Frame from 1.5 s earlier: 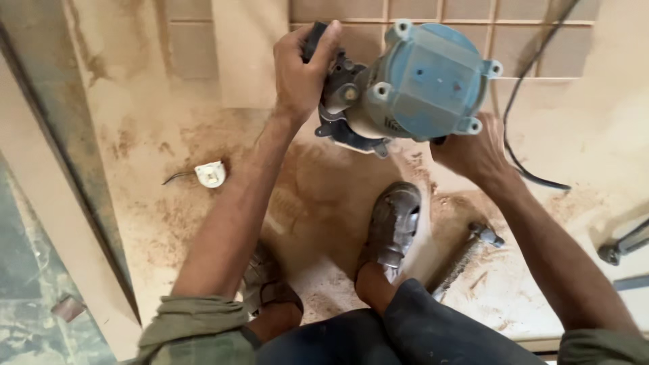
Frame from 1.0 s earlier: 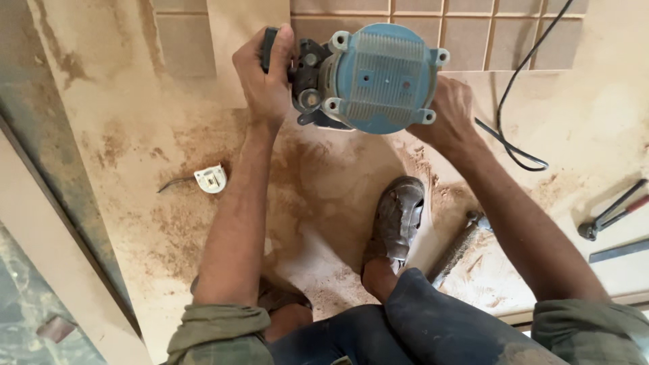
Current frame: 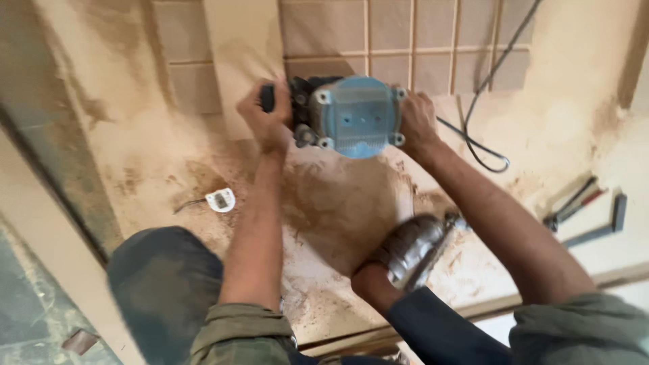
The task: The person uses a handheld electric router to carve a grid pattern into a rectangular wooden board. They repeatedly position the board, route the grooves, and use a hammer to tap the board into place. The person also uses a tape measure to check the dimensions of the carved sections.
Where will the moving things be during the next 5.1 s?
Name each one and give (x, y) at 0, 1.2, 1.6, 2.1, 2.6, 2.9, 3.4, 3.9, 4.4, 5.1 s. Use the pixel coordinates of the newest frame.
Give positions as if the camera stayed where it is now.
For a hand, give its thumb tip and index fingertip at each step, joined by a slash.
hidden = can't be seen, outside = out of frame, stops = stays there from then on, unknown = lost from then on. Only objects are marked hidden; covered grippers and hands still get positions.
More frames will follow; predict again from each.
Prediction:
blue electric router: (345, 114) (335, 117) (343, 112) (341, 100) (341, 88) (340, 81) (339, 63) (341, 21) (339, 6) outside
left hand: (280, 75)/(281, 96) (276, 75)/(273, 101) (278, 77)/(279, 102) (274, 63)/(274, 86) (274, 48)/(273, 73) (272, 36)/(272, 58) (273, 19)/(270, 45) outside outside outside
right hand: (372, 109)/(375, 91) (365, 96)/(365, 78) (372, 96)/(370, 72) (373, 83)/(372, 63) (370, 73)/(374, 51) (369, 64)/(374, 43) (366, 42)/(375, 27) outside outside outside

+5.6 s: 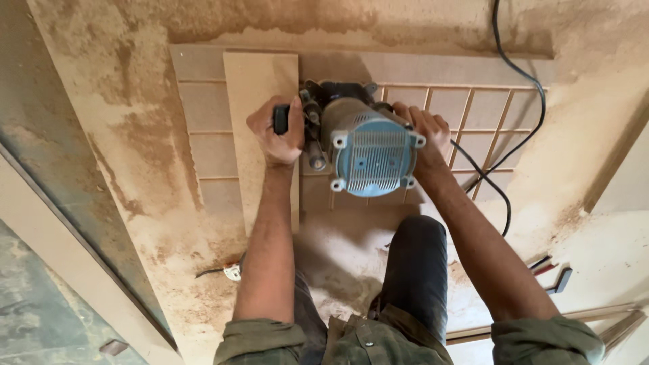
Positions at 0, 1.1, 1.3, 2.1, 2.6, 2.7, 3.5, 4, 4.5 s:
blue electric router: (356, 139) (358, 123) (359, 120) (359, 111) (357, 107) (362, 123) (346, 250) (349, 220) (353, 186)
left hand: (295, 97)/(291, 113) (294, 78)/(293, 91) (294, 74)/(293, 87) (293, 69)/(292, 80) (301, 57)/(301, 77) (302, 74)/(301, 91) (300, 218)/(295, 229) (297, 187)/(293, 200) (297, 148)/(295, 161)
right hand: (386, 121)/(395, 109) (389, 106)/(391, 87) (394, 104)/(394, 83) (392, 93)/(398, 70) (397, 112)/(395, 66) (394, 148)/(406, 96) (369, 235)/(373, 209) (372, 206)/(375, 181) (382, 169)/(384, 136)

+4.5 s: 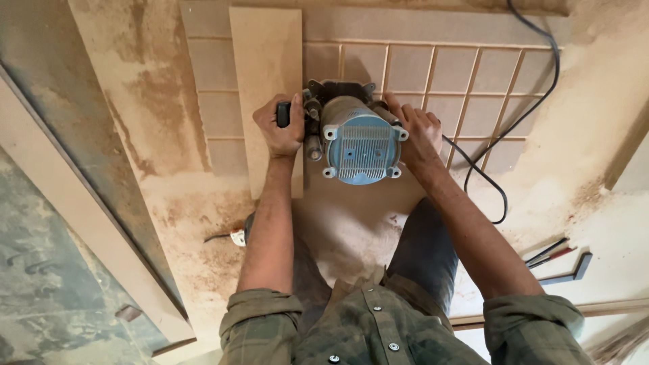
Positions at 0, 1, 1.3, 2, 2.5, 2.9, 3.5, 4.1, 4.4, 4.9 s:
blue electric router: (353, 134) (358, 70) (359, 65) (359, 59) (357, 52) (359, 41) (348, 208) (349, 172) (352, 134) (360, 71)
left hand: (296, 92)/(295, 107) (294, 23)/(289, 42) (293, 18)/(288, 37) (293, 10)/(291, 29) (293, 1)/(292, 19) outside/(291, 8) (302, 173)/(300, 185) (299, 136)/(295, 150) (298, 94)/(292, 111) (296, 23)/(293, 34)
right hand: (383, 119)/(384, 81) (396, 57)/(396, 35) (398, 54)/(394, 35) (391, 43)/(398, 27) (387, 34)/(393, 14) (384, 37)/(395, 29) (376, 201)/(378, 175) (377, 162)/(376, 133) (377, 120)/(383, 96) (388, 66)/(399, 66)

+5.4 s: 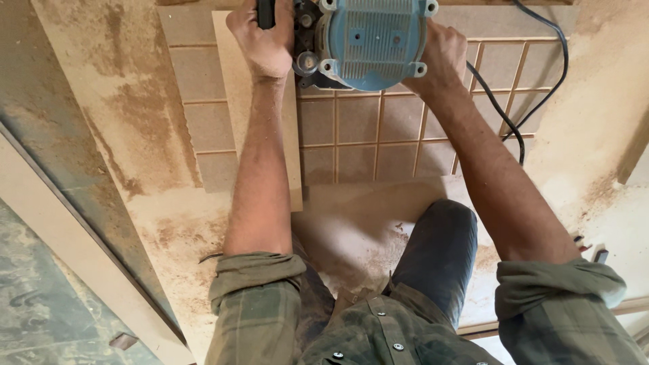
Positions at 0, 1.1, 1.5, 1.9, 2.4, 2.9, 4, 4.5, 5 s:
blue electric router: (359, 41) (410, 125) (570, 161) (563, 213) (550, 210) stops
short light wooden plank: (245, 106) (245, 106) (245, 106) (254, 104) (263, 102) (247, 141) (220, 130) (217, 128) (235, 113)
left hand: outside (375, 43)/(364, 56) (325, 151)/(286, 139) (276, 176)/(239, 175) (287, 181)/(254, 183) (231, 211)/(223, 194) (166, 214)/(179, 193) (191, 199)/(183, 194) (223, 189)/(220, 182)
right hand: (379, 36)/(398, 26) (430, 126)/(442, 113) (505, 205)/(508, 191) (523, 204)/(523, 197) (503, 221)/(510, 217) (477, 254)/(490, 244) (440, 262)/(447, 255) (421, 250)/(426, 239) (353, 217)/(354, 200)

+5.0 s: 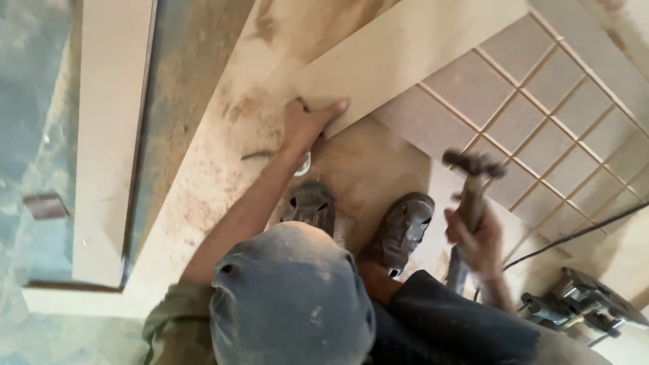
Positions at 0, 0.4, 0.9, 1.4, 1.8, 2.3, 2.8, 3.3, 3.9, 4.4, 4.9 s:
short light wooden plank: (406, 49) (407, 44) (412, 46) (414, 40) (409, 36) (406, 33) (409, 28) (391, 27) (387, 22) (389, 21) (369, 49)
ball-peen hammer: (469, 208) (409, 110) (382, 91) (386, 78) (384, 78) (436, 120) (486, 145) (475, 7) outside outside (469, 249)
left hand: (341, 109)/(327, 105) (355, 102)/(341, 92) (352, 99)/(339, 92) (349, 96)/(336, 89) (352, 97)/(339, 91) (345, 106)/(331, 114) (434, 65)/outside (422, 63)/outside (421, 68)/outside (416, 66)/outside (393, 51)/(377, 0)
right hand: (449, 216)/(456, 201) (406, 144)/(428, 113) (385, 120)/(404, 92) (386, 116)/(405, 89) (383, 115)/(402, 86) (420, 146)/(430, 142) (466, 157)/(467, 160) (461, 45)/(487, 20) (464, 17)/outside (452, 18)/(479, 3) (443, 253)/(470, 253)

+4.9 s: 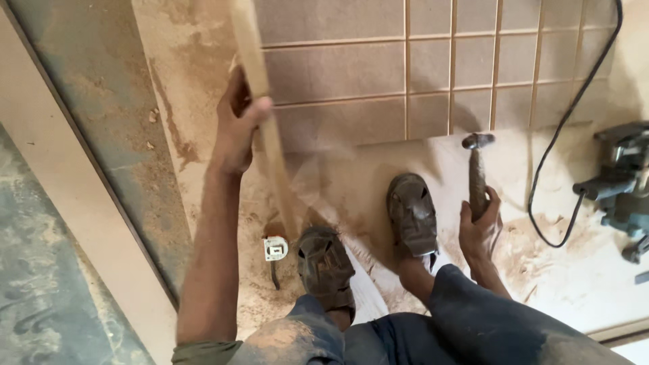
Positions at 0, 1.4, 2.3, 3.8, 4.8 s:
short light wooden plank: (262, 106) (276, 107) (288, 120) (281, 108) (280, 116)
ball-peen hammer: (478, 185) (465, 200) stops
left hand: (269, 103)/(242, 69) (242, 77)/(189, 47) (308, 75)/(235, 40) (323, 45)/(244, 15) (325, 52)/(249, 21)
right hand: (463, 202)/(486, 185) (320, 207)/(328, 192) (312, 193)/(319, 168) stops

